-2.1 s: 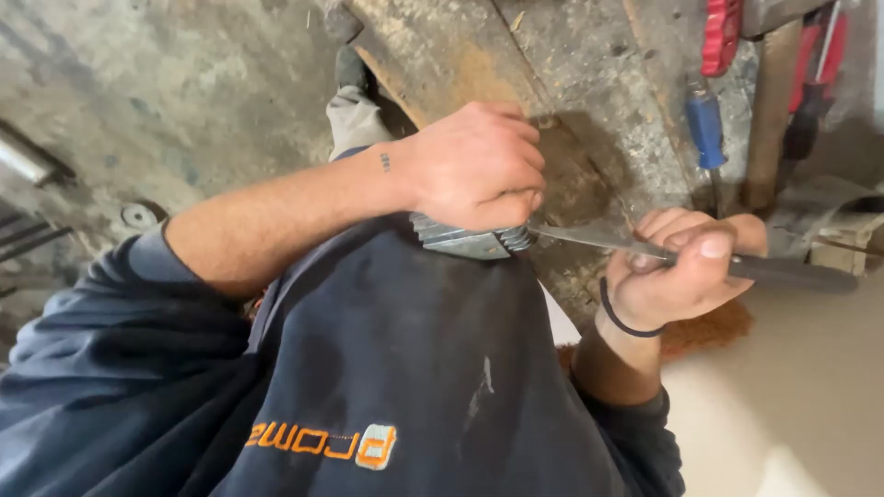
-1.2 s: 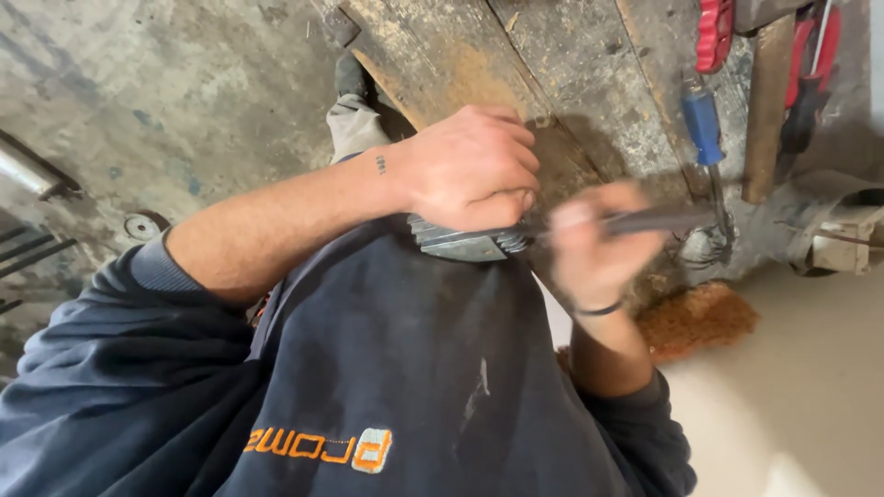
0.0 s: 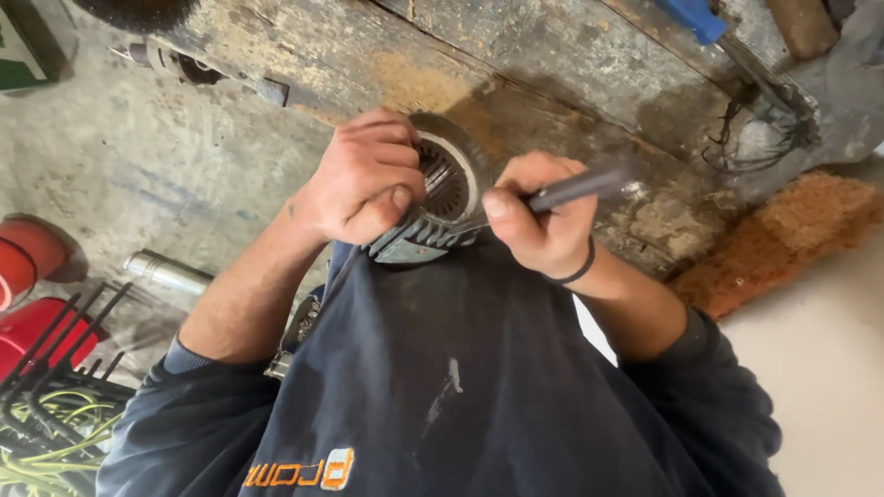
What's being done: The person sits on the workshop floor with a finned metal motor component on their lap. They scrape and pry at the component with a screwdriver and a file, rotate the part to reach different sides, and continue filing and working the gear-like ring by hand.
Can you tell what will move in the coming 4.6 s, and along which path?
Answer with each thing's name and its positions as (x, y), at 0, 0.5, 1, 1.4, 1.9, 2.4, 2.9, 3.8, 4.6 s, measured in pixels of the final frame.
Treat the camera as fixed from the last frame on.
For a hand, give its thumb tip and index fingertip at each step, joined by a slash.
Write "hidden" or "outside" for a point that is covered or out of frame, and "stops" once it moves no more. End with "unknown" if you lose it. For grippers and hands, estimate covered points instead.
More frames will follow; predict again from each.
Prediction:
finned metal motor housing: (431, 196) (437, 192) (424, 187) (406, 188) (397, 204) (389, 230) (382, 231) (393, 236) (383, 216)
knife with dark handle: (532, 203) (718, 172) (522, 222) (469, 211) (552, 223) (502, 258) (506, 240) (607, 335) (461, 333)
left hand: (404, 199)/(407, 197) (408, 212)/(406, 207) (408, 201)/(408, 195) (412, 206)/(408, 198) (408, 208)/(405, 200) (425, 212)/(410, 200) (417, 222)/(407, 209) (425, 225)/(417, 213) (435, 227)/(424, 213)
right hand: (491, 194)/(505, 196) (786, 148)/(754, 129) (470, 212)/(506, 209) (429, 222)/(445, 218) (531, 223)/(536, 205) (449, 236)/(488, 229) (461, 218)/(485, 222) (616, 371)/(623, 303) (413, 284)/(471, 285)

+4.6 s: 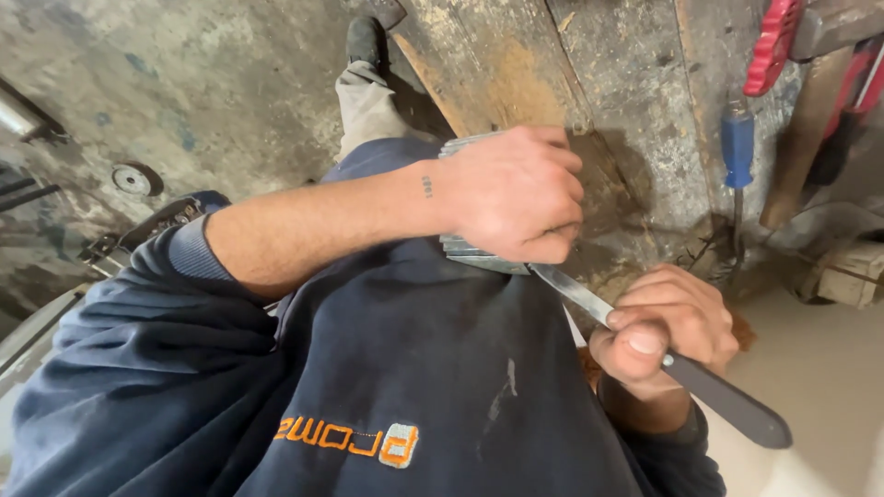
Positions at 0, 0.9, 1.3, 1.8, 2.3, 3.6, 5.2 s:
finned metal motor housing: (490, 221) (493, 222) (493, 222) (495, 236) (489, 228) (465, 219) (474, 213)
knife with dark handle: (656, 352) (605, 265) (730, 276) (664, 298) (565, 231) (641, 252) (660, 193)
left hand: (560, 244)/(536, 227) (547, 246)/(523, 227) (554, 252)/(534, 229) (540, 225)/(520, 209) (555, 213)/(536, 196) (537, 223)/(511, 198) (503, 195)/(532, 161)
right hand: (620, 303)/(635, 307) (589, 244)/(585, 237) (798, 269)/(740, 276) (672, 285)/(657, 269) (600, 236)/(580, 229) (727, 249)/(711, 254) unknown

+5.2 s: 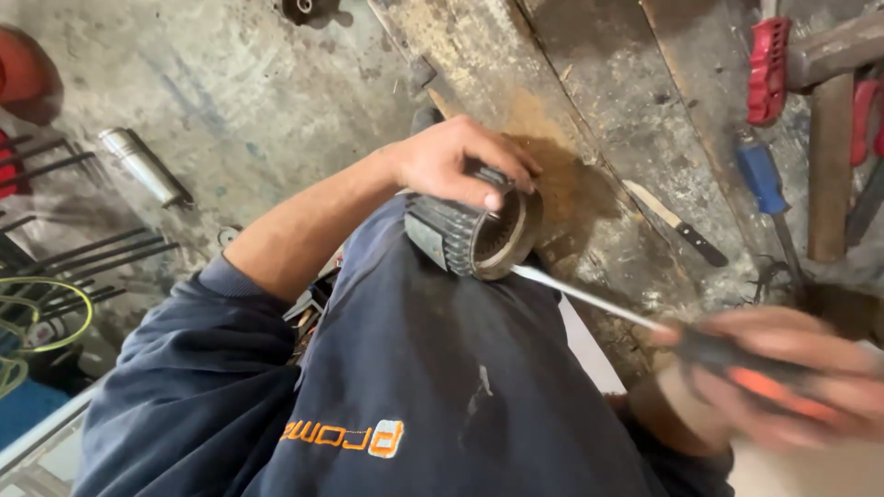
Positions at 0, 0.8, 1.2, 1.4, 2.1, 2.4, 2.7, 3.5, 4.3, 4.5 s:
finned metal motor housing: (472, 228) (455, 226) (451, 228) (450, 225) (451, 226) (452, 229) (451, 223) (447, 223) (452, 230) (457, 230)
black and orange screwdriver: hidden (499, 300) (466, 266) (510, 288) (496, 288) (468, 267) (538, 304) (581, 304) (573, 310) (521, 287)
left hand: (496, 212)/(524, 187) (506, 201)/(522, 187) (510, 208)/(524, 193) (515, 206)/(528, 191) (514, 208)/(527, 191) (521, 209)/(528, 192) (522, 204)/(529, 190) (519, 200)/(530, 184) (524, 206)/(531, 188) (529, 208)/(533, 190)

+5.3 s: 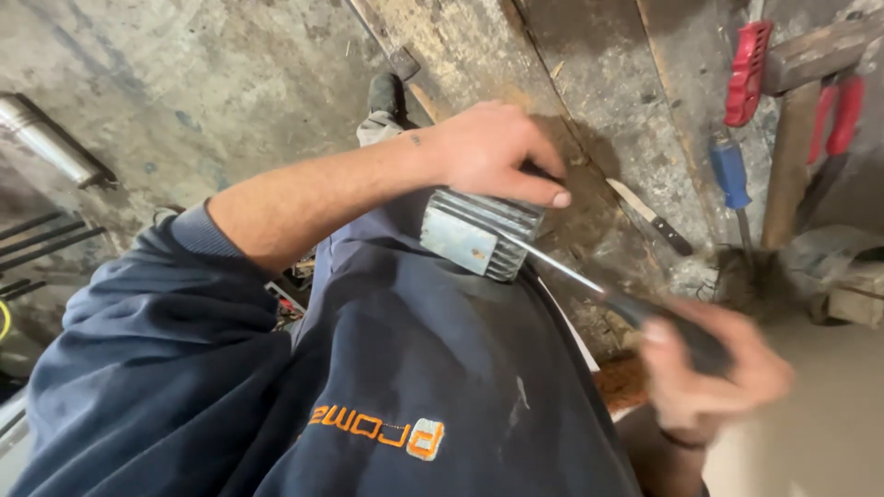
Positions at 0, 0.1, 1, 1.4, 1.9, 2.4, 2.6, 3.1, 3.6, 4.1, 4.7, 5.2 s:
black and orange screwdriver: (610, 297) (549, 259) (552, 290) (564, 294) (556, 288) (557, 290) (553, 295) (584, 310) (592, 305) (581, 296) (600, 303) (596, 307)
left hand: (557, 204)/(552, 185) (558, 204)/(547, 186) (535, 191)/(542, 172) (539, 198)/(544, 176) (545, 194)/(543, 176) (548, 197)/(543, 178) (549, 199)/(548, 174) (557, 196)/(548, 177) (558, 195)/(544, 175) stops
right hand: (650, 302)/(673, 287) (606, 278)/(630, 265) (588, 313)/(620, 296) (595, 327)/(626, 300) (586, 312)/(607, 286) (583, 332)/(594, 294) (570, 332)/(590, 298) (602, 349)/(620, 311) (610, 339)/(628, 314) (616, 334)/(630, 314) (634, 346)/(651, 313) (626, 347)/(643, 310)

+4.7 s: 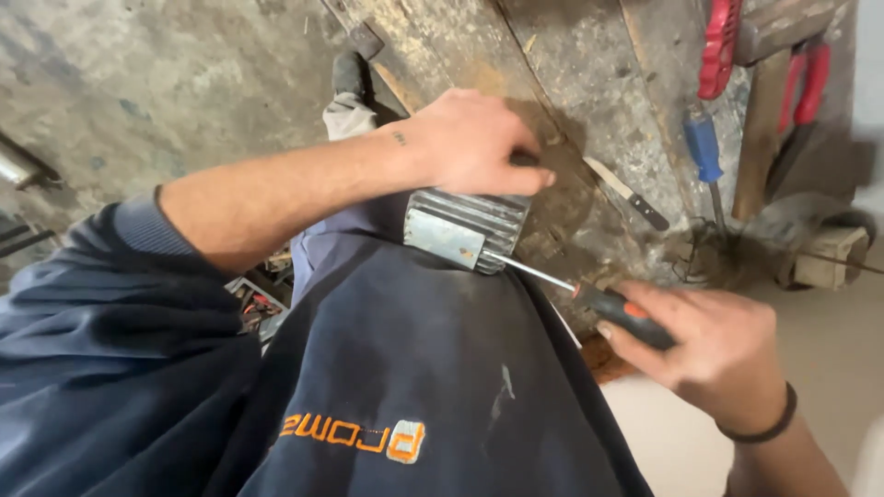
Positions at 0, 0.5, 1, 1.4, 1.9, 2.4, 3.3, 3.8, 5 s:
finned metal motor housing: (466, 226) (466, 224) (465, 221) (472, 223) (463, 222) (454, 207) (448, 190) (466, 188) (490, 184)
black and orange screwdriver: (584, 293) (581, 297) (605, 301) (595, 304) (609, 317) (634, 347) (517, 246) (547, 244) (559, 271)
left hand: (547, 188)/(528, 164) (548, 189)/(535, 162) (546, 189)/(537, 161) (549, 196)/(542, 166) (541, 194)/(546, 168) (502, 172)/(527, 157) (512, 137)/(510, 144) (568, 107)/(521, 131) (560, 89)/(544, 112)
right hand: (618, 334)/(634, 301) (611, 335)/(627, 298) (603, 331)/(621, 301) (600, 338)/(615, 317) (604, 347)/(626, 318) (624, 343)/(649, 302) (533, 281)/(551, 251) (537, 277)/(566, 252) (625, 342)/(656, 271)

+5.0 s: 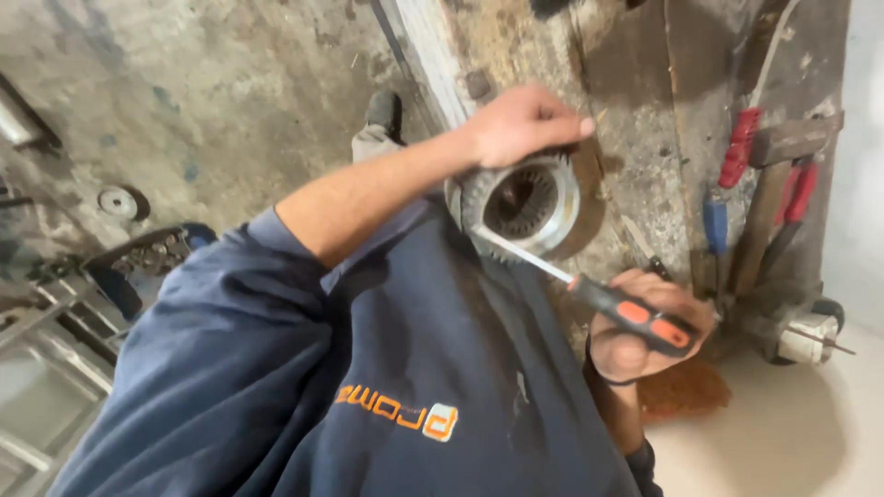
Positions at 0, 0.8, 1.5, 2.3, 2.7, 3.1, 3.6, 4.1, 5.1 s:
finned metal motor housing: (517, 204) (533, 232) (515, 174) (541, 196) (556, 210) (567, 214) (554, 206) (541, 212) (549, 207)
black and orange screwdriver: (580, 286) (555, 313) (541, 303) (534, 267) (540, 261) (551, 276) (545, 264) stops
left hand: (587, 122)/(570, 142) (625, 169)/(588, 182) (558, 70)/(545, 115) (572, 101)/(573, 130) (600, 137)/(589, 154) (612, 140)/(593, 156) (580, 133)/(566, 150) (561, 145)/(554, 158) (548, 196)/(571, 158)
right hand: (643, 353)/(673, 290) (579, 388)/(620, 331) (551, 368)/(599, 320) (517, 257)/(572, 232) (518, 250)/(567, 224) (521, 264)/(582, 238) (519, 255)/(564, 233) (511, 257)/(565, 235) (515, 257)/(561, 229)

